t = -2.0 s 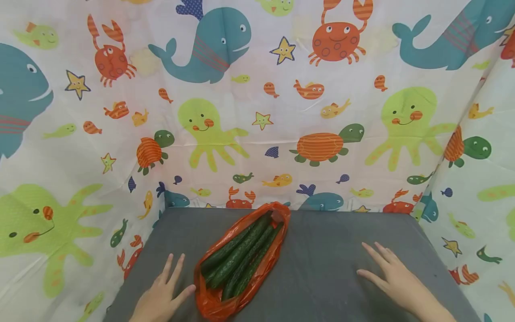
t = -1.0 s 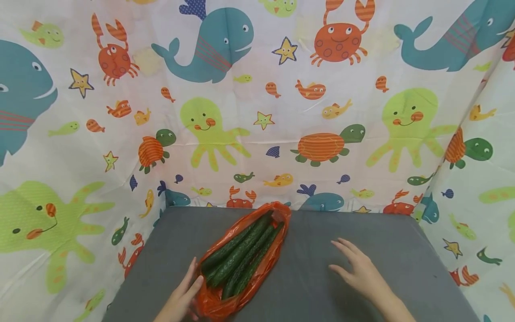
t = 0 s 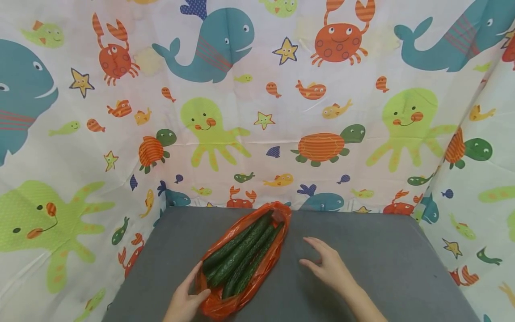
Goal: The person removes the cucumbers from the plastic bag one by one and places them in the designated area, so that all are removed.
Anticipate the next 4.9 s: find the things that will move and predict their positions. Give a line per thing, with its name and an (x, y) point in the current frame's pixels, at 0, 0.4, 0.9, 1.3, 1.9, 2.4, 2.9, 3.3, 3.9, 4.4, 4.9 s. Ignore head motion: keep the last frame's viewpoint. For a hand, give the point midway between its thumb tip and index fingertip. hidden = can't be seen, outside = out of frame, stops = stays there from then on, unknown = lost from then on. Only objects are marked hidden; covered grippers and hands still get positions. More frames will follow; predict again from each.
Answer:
right hand: (303, 249) (289, 247) (274, 244) (263, 243) (251, 243) (242, 249) (242, 251) (243, 255) stops

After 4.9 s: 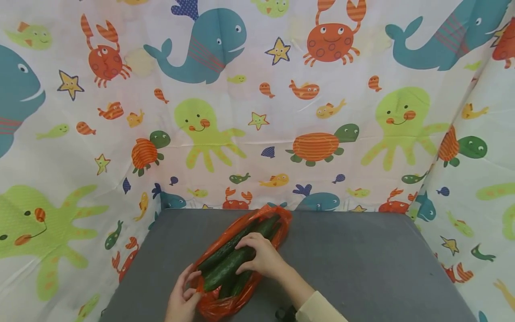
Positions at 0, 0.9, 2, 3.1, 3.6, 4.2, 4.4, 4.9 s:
long straight cucumber: (242, 254) (261, 250) (303, 244) (334, 238) (338, 232) (341, 228) stops
right hand: (238, 258) (255, 255) (293, 247) (320, 237) (324, 230) (326, 226) stops

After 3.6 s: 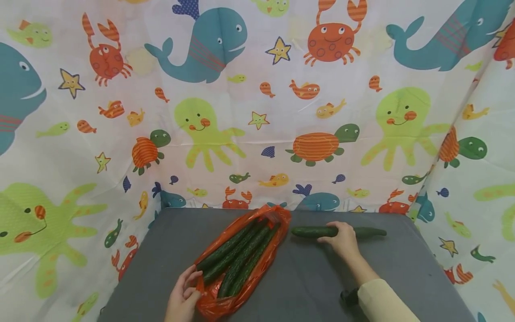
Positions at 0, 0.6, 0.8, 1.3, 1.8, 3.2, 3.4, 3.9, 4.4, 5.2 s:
long straight cucumber: (338, 233) (341, 229) (340, 227) (341, 225) stops
left hand: (200, 276) (198, 275) (198, 275) (198, 276) (200, 278) (203, 283) (205, 283) (206, 284) (207, 286) (209, 288)
right hand: (324, 230) (326, 227) (326, 224) (326, 223) (324, 223) (286, 220) (279, 222) (258, 235) (258, 249) (250, 268)

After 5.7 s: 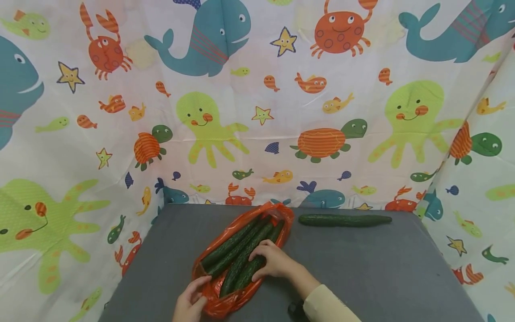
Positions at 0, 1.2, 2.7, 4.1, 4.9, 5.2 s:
slender dark cucumber: (259, 257) (253, 249) (269, 246) (325, 236) (344, 231) (346, 230)
right hand: (252, 267) (246, 257) (265, 250) (310, 240) (328, 229) (329, 229)

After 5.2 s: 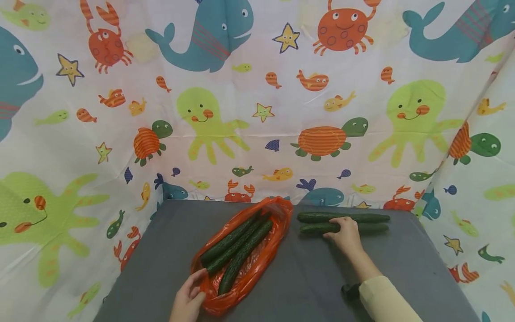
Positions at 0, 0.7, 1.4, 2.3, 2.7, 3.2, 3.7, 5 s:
right hand: (328, 227) (328, 226) (328, 224) (300, 227) (287, 229) (262, 233) (250, 243) (246, 257)

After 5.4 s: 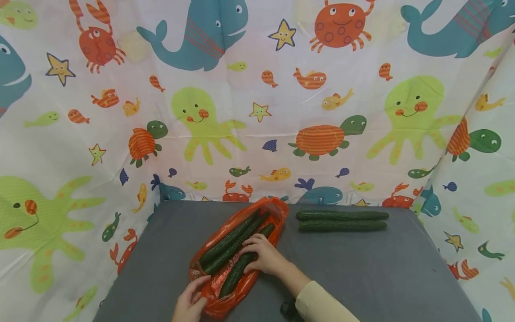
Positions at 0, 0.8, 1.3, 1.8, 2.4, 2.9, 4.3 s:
slightly curved cucumber: (245, 259) (241, 254) (244, 246) (265, 241) (297, 233) (321, 232) (344, 236)
right hand: (244, 260) (243, 251) (246, 245) (267, 238) (298, 232) (317, 232) (339, 233)

